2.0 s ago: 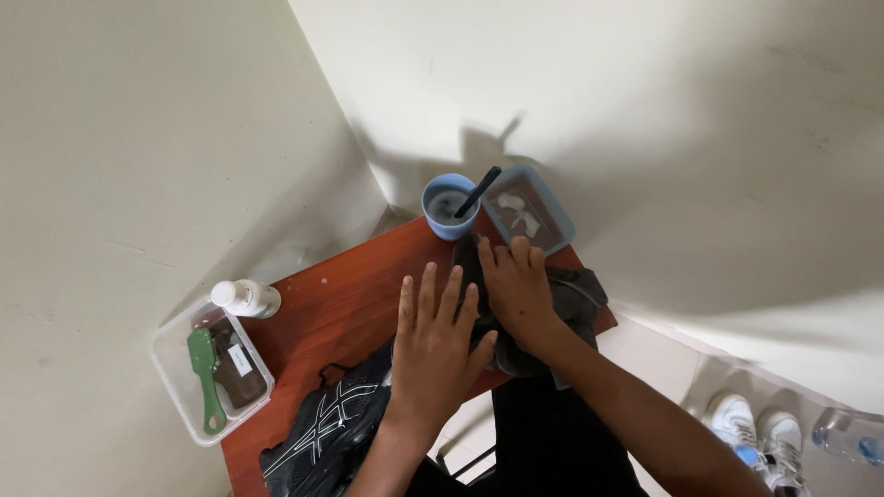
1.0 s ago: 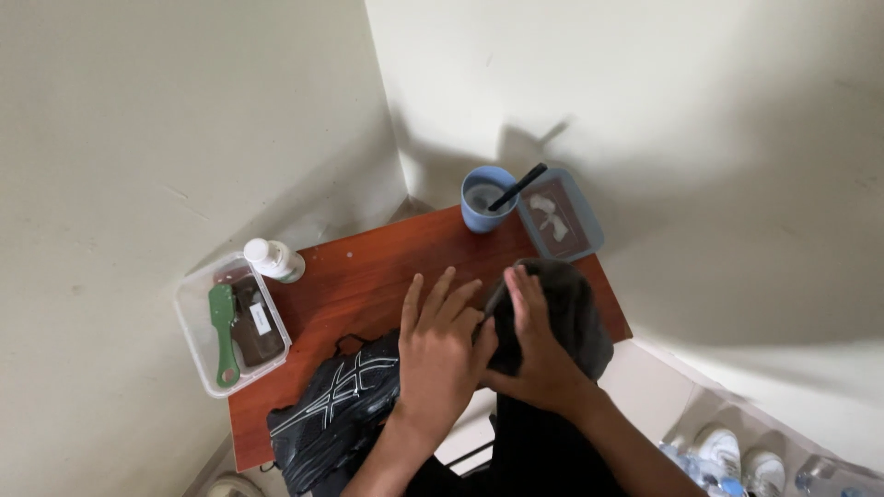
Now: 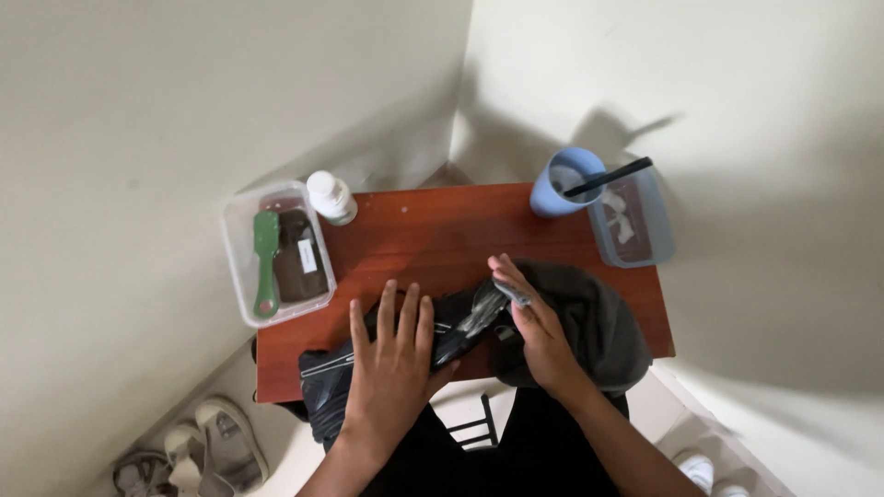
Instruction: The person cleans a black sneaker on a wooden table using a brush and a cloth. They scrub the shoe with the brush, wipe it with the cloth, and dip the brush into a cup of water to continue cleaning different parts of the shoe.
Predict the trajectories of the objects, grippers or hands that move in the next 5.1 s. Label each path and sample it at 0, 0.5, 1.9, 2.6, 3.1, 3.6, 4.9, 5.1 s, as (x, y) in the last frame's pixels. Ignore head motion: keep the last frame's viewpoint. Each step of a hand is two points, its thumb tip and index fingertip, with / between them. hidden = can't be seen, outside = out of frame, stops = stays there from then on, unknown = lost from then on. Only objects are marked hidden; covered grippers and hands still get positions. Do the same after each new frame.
dark gray cloth: (577, 329) (563, 329) (549, 339) (545, 328) (539, 326) (562, 322) (542, 315) (536, 322)
left hand: (459, 364)/(427, 298) (460, 364)/(424, 300) (453, 357)/(422, 302) (439, 349)/(418, 304) (438, 349)/(414, 300) (437, 349)/(417, 300) (446, 354)/(419, 300) (440, 360)/(423, 299)
right hand: (512, 301)/(491, 273) (491, 327)/(470, 297) (540, 271)/(562, 227) (635, 395)/(621, 338) (629, 357)/(625, 334) (655, 308)/(649, 286) (481, 321)/(461, 297) (456, 349)/(433, 336)

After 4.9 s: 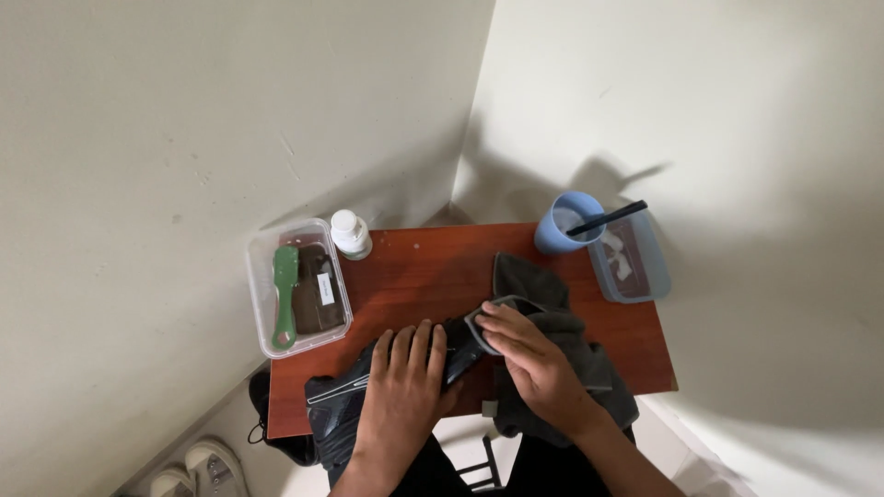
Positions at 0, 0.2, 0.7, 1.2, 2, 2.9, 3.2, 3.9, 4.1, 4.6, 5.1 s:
dark gray cloth: (555, 345) (550, 352) (557, 352) (558, 350) (539, 353) (553, 334) (549, 333) (543, 355) (567, 358) (518, 337) (514, 340)
left hand: (461, 384)/(437, 329) (455, 390)/(441, 328) (461, 385)/(441, 330) (458, 391)/(440, 333) (460, 395)/(437, 332) (553, 396)/(548, 378) (591, 366)/(577, 379) (495, 371)/(490, 373) (437, 364)/(421, 341) (438, 383)/(423, 346) (443, 381)/(431, 344)
right hand: (499, 350)/(481, 326) (476, 376)/(454, 363) (521, 342)/(493, 318) (544, 373)/(508, 359) (533, 399)/(499, 390) (622, 320)/(615, 294) (590, 324)/(574, 297) (588, 368)/(584, 367) (656, 343)/(654, 342) (497, 375)/(501, 343) (493, 363)/(471, 354)

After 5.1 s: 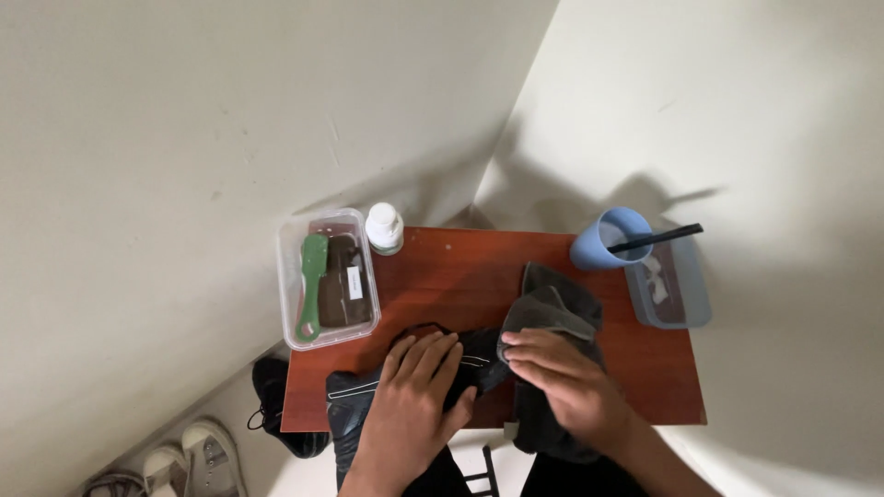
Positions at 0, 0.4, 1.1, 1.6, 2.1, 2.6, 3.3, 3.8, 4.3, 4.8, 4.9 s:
black sneaker with white stripes: (418, 380) (422, 379) (423, 378) (435, 360) (435, 360) (435, 360) (452, 383) (540, 367) (544, 358) (552, 353) (551, 352)
dark gray cloth: (557, 352) (560, 350) (583, 350) (580, 349) (638, 364) (666, 364) (687, 391) stops
black toothbrush-style brush: (653, 239) (653, 239) (653, 239) (653, 239) (653, 239) (653, 239) (653, 239) (653, 239) (647, 240) (661, 238) (674, 236)
left hand: (472, 387)/(462, 348) (475, 387)/(464, 347) (477, 394)/(455, 345) (517, 400)/(505, 362) (625, 433)/(630, 400) (636, 420)/(641, 377) (519, 390)/(510, 341) (613, 444)/(567, 352) (626, 404)/(593, 342) (633, 391)/(600, 340) (634, 385)/(606, 341)
right hand: (527, 374)/(506, 362) (560, 359)/(534, 344) (538, 365)/(526, 344) (515, 404)/(539, 357) (630, 392)/(616, 385) (681, 402)/(667, 401) (558, 363)/(547, 316) (630, 404)/(596, 338) (670, 239)/(658, 212) (686, 248)/(698, 245) (707, 246)/(714, 249)

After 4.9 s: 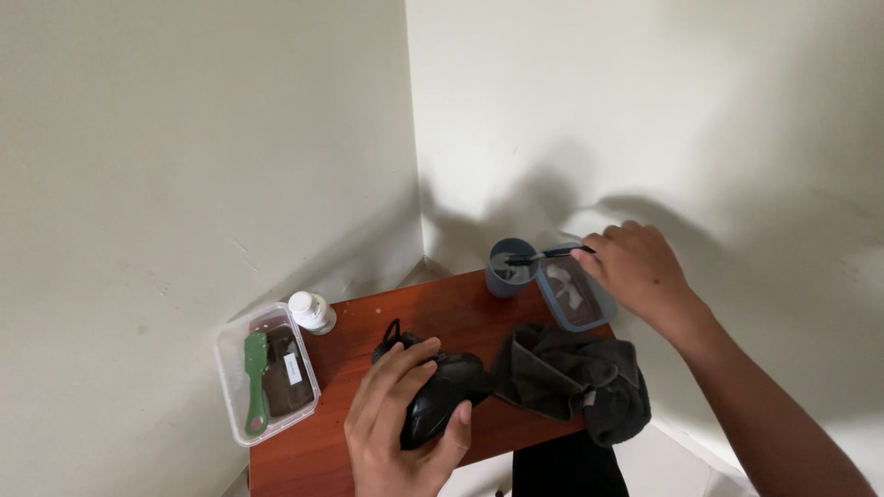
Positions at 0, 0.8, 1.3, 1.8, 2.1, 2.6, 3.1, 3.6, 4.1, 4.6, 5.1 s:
black sneaker with white stripes: (431, 387) (433, 382) (434, 384) (445, 386) (441, 400) (439, 403) (441, 401) (440, 397) (443, 396) (446, 402) (440, 399)
black toothbrush-style brush: (552, 254) (574, 284) (613, 271) (601, 349) (561, 348) (554, 334) (560, 355) (560, 348) (558, 332) (558, 350) (540, 353)
left hand: (466, 399)/(441, 369) (465, 394)/(439, 362) (473, 400)/(444, 364) (507, 398)/(475, 361) (513, 406)/(475, 374) (508, 410)/(474, 384) (514, 411)/(481, 381) (502, 403)/(469, 375) (505, 408)/(473, 382) (517, 415)/(480, 388) (502, 412)/(469, 384)
right hand: (578, 256)/(591, 255) (602, 319)/(595, 297) (632, 304)/(614, 303) (631, 366)/(610, 344) (553, 334)/(613, 333) (537, 321)/(598, 323) (526, 359)/(572, 349) (526, 346)/(572, 338) (523, 328)/(566, 330) (527, 345)/(568, 350) (508, 348)/(544, 361)

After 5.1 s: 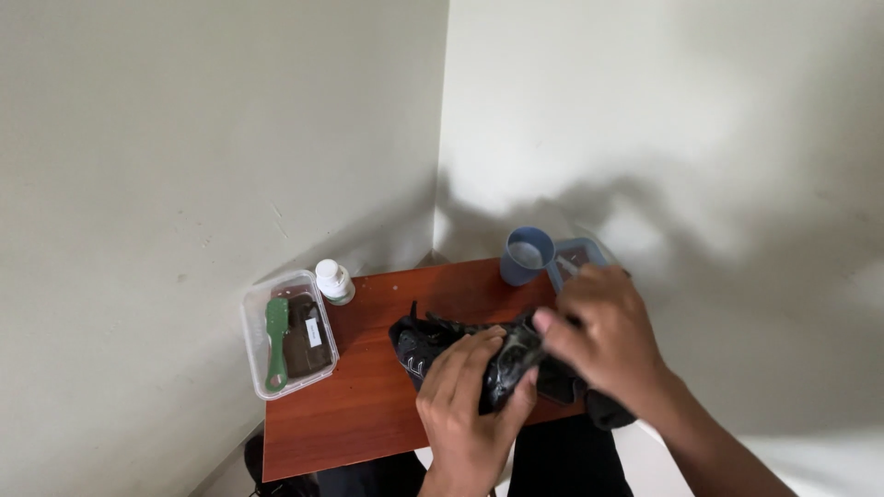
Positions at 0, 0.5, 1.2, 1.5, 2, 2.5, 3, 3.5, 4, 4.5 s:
black toothbrush-style brush: (566, 324) (560, 340) (562, 331) (562, 335) (572, 343) (571, 340) (566, 334) (572, 316) (570, 313) (574, 289)
left hand: (534, 369)/(503, 343) (532, 366)/(506, 341) (546, 375)/(513, 356) (535, 369)/(505, 352) (532, 363)/(499, 340) (527, 363)/(505, 347) (535, 371)/(505, 357) (537, 380)/(505, 361) (527, 370)/(492, 352) (522, 385)/(481, 362)
right hand: (543, 313)/(568, 333) (530, 340)/(581, 349) (536, 312)/(593, 339) (536, 321)/(586, 345) (529, 342)/(581, 354) (533, 330)/(575, 344) (525, 321)/(572, 341) (544, 301)/(582, 336) (551, 293)/(584, 326) (575, 299)/(597, 333)

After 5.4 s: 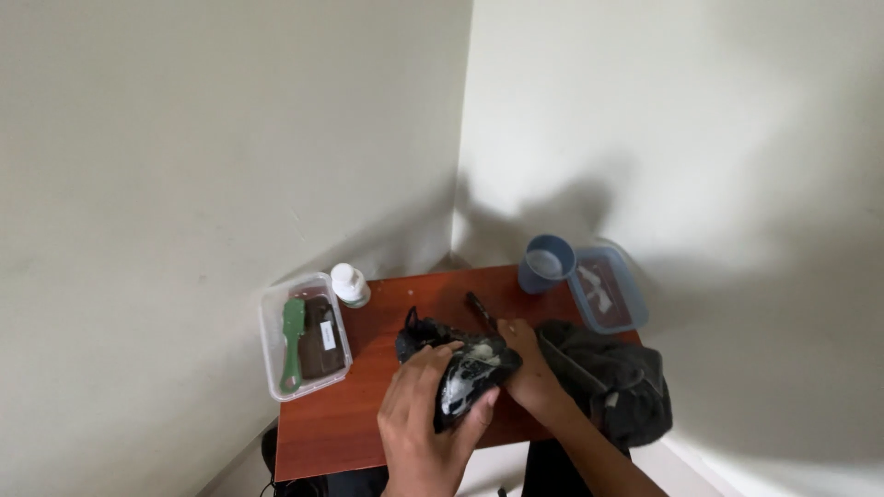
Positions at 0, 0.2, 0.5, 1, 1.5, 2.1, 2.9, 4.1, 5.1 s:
black sneaker with white stripes: (456, 370) (460, 364) (472, 368) (486, 372) (482, 374) (492, 357) (470, 357) (484, 340) (483, 352)
dark gray cloth: (608, 381) (608, 381) (599, 357) (590, 339) (563, 401) (580, 374) (541, 374) (592, 367) (572, 386)
black toothbrush-style brush: (486, 316) (467, 309) stops
left hand: (495, 390)/(451, 350) (500, 392)/(459, 353) (518, 401)/(480, 356) (543, 397)/(504, 363) (553, 399)/(508, 361) (548, 377)/(504, 337) (530, 381)/(498, 333) (519, 363)/(475, 311) (529, 370)/(490, 339)
right hand: (487, 337)/(492, 350) (495, 355)/(499, 316) (559, 373)/(569, 368) (631, 342)/(633, 348) (565, 405)/(532, 365) (632, 354)/(643, 346) (540, 408)/(514, 405) (663, 301)/(664, 280) (591, 347)/(599, 333)

